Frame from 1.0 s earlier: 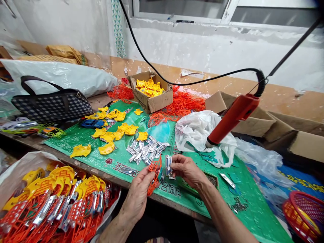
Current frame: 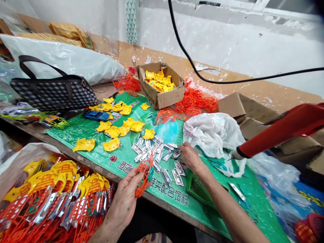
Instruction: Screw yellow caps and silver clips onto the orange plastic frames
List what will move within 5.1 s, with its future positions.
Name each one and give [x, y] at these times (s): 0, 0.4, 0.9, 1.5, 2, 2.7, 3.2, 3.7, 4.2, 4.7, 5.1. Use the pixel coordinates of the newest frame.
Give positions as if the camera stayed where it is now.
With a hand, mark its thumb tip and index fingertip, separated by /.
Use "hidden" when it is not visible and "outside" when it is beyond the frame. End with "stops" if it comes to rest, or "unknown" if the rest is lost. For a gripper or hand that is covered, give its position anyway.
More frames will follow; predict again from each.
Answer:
orange plastic frame: [145, 175] [146, 177] [144, 180] [149, 173] [162, 179] [135, 173] [133, 174] [136, 174] [144, 176] [148, 174] [156, 174]
silver clip: hidden hidden hidden [168, 164] [174, 174] [175, 171] hidden hidden hidden hidden hidden
silver clip: hidden hidden hidden hidden hidden hidden hidden hidden hidden [171, 154] [174, 168]
left hand: [145, 171]/[146, 167] [147, 172]/[148, 169] [145, 174]/[145, 171] [152, 168]/[152, 165] [167, 173]/[167, 171] [136, 169]/[134, 167] [133, 170]/[133, 167] [136, 171]/[137, 167] [145, 172]/[144, 170] [148, 171]/[147, 169] [159, 171]/[158, 168]
right hand: [181, 151]/[177, 150] [166, 156]/[168, 155] [162, 156]/[157, 158] [169, 170]/[167, 166] [176, 182]/[173, 174] [172, 162]/[166, 156] [168, 155]/[164, 157] [165, 154]/[167, 158] [166, 154]/[169, 153] [170, 156]/[170, 154] [173, 173]/[174, 164]

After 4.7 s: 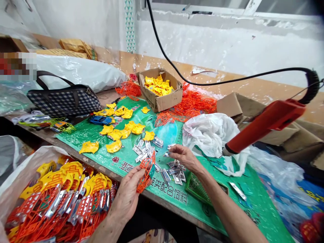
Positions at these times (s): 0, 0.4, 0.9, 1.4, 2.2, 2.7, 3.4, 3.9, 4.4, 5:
orange plastic frame: [147, 172] [154, 172] [176, 182] [191, 193] [203, 211] [203, 213] [202, 207] [203, 208] [199, 207] [200, 208]
silver clip: [170, 153] [172, 166] [181, 184] [201, 209] [213, 232] [212, 234] hidden hidden hidden hidden
left hand: [147, 169]/[146, 167] [157, 169]/[156, 167] [176, 182]/[181, 175] [191, 216]/[201, 203] [194, 230]/[208, 231] [197, 233]/[208, 234] [194, 228]/[206, 232] [191, 219]/[200, 227] [184, 215]/[193, 221] [186, 218]/[198, 220]
right hand: [168, 156]/[169, 154] [171, 171]/[172, 163] [183, 185]/[185, 180] [204, 216]/[206, 210] [211, 239]/[214, 235] [210, 239]/[212, 235] [212, 232]/[205, 225] [209, 231]/[208, 222] [204, 231]/[201, 218] [206, 234]/[199, 220]

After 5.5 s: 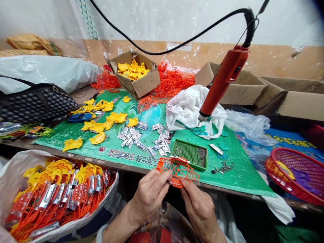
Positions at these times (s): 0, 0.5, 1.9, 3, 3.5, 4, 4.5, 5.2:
orange plastic frame: [177, 170] [174, 182] [160, 181] [161, 175] [162, 174] [162, 173] [162, 174] [164, 177]
red electric screwdriver: [223, 82] [223, 82] [228, 81] [200, 107] [197, 109] [196, 109] [215, 94] [204, 104]
silver clip: hidden hidden [164, 171] [164, 164] [164, 164] [164, 163] [165, 164] [168, 166]
left hand: [166, 182]/[174, 174] [166, 194]/[172, 200] [169, 174]/[171, 170] [169, 165]/[171, 164] [169, 165]/[170, 164] [169, 164]/[170, 163] [169, 165]/[171, 163] [173, 167]/[175, 165]
right hand: [184, 189]/[177, 182] [178, 196]/[179, 204] [211, 105]/[222, 86] [180, 121]/[185, 120] [179, 122]/[184, 121] [178, 122]/[182, 121] [190, 121]/[198, 113] [176, 139]/[183, 137]

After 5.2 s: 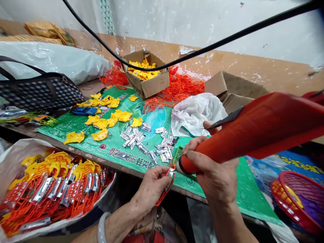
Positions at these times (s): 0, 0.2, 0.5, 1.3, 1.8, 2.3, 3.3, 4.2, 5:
orange plastic frame: [166, 187] [166, 187] [166, 188] [165, 192] [164, 179] [165, 177] [165, 180] [163, 185] [165, 186]
red electric screwdriver: [251, 133] [252, 134] [253, 135] [250, 140] [216, 124] [211, 124] [223, 120] [239, 138] [241, 146]
silver clip: [171, 175] [171, 175] [171, 174] [171, 179] [164, 169] [164, 168] [164, 172] [164, 177] [166, 178]
left hand: [177, 178]/[178, 175] [178, 179]/[179, 176] [177, 179]/[179, 176] [177, 182]/[177, 180] [169, 169]/[167, 169] [168, 167]/[164, 168] [169, 167]/[164, 168] [170, 170]/[166, 171] [173, 171]/[170, 172]
right hand: [187, 151]/[195, 151] [185, 153]/[193, 155] [186, 153]/[194, 155] [189, 157]/[197, 150] [191, 130]/[196, 130] [188, 130]/[192, 130] [195, 128]/[201, 128] [183, 160]/[193, 136] [177, 166]/[183, 164]

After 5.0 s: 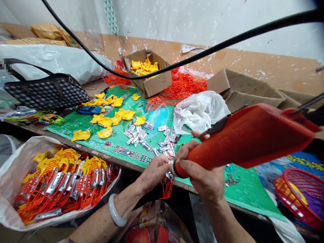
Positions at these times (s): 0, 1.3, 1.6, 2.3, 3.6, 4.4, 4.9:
orange plastic frame: [169, 181] [146, 175] [148, 171] [150, 160] [156, 182] stops
red electric screwdriver: [242, 140] [236, 99] stops
yellow plastic cap: [140, 121] [140, 121] [138, 122] [159, 162] [181, 182] [180, 183] [179, 186]
silver clip: [170, 173] [137, 175] [139, 172] [146, 165] hidden hidden hidden
left hand: [176, 166]/[173, 167] [144, 160]/[145, 163] unknown
right hand: [180, 160]/[186, 158] [142, 124]/[141, 121] [136, 124]/[137, 121] [160, 167]/[153, 166] [178, 202]/[199, 166] [174, 200]/[190, 170] [172, 205]/[188, 172]

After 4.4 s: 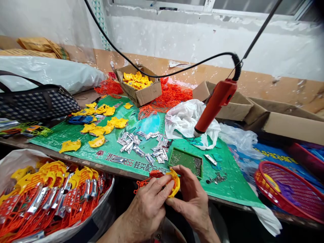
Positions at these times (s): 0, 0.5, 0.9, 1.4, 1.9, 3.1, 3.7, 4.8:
orange plastic frame: [153, 182] [152, 183] [153, 184] [166, 206] [163, 215] [167, 204] [166, 216] [165, 212]
red electric screwdriver: [215, 106] [215, 106] [215, 106] [215, 106] [215, 106] [215, 106] [216, 102] [206, 133]
yellow plastic cap: [173, 183] [172, 185] [173, 186] [168, 189] [173, 189] [170, 182] [170, 186] [170, 185]
left hand: [158, 199]/[178, 181] [164, 199]/[176, 181] [165, 200]/[176, 183] [164, 201]/[175, 189] [175, 200]/[181, 197] [172, 187]/[172, 186] [172, 188]/[175, 191] [173, 187]/[176, 190]
right hand: [168, 199]/[181, 169] [166, 203]/[179, 171] [166, 204]/[179, 171] [174, 200]/[175, 176] [174, 195]/[174, 183] [228, 104]/[231, 97] [199, 112]/[203, 104] [187, 139]/[188, 138]

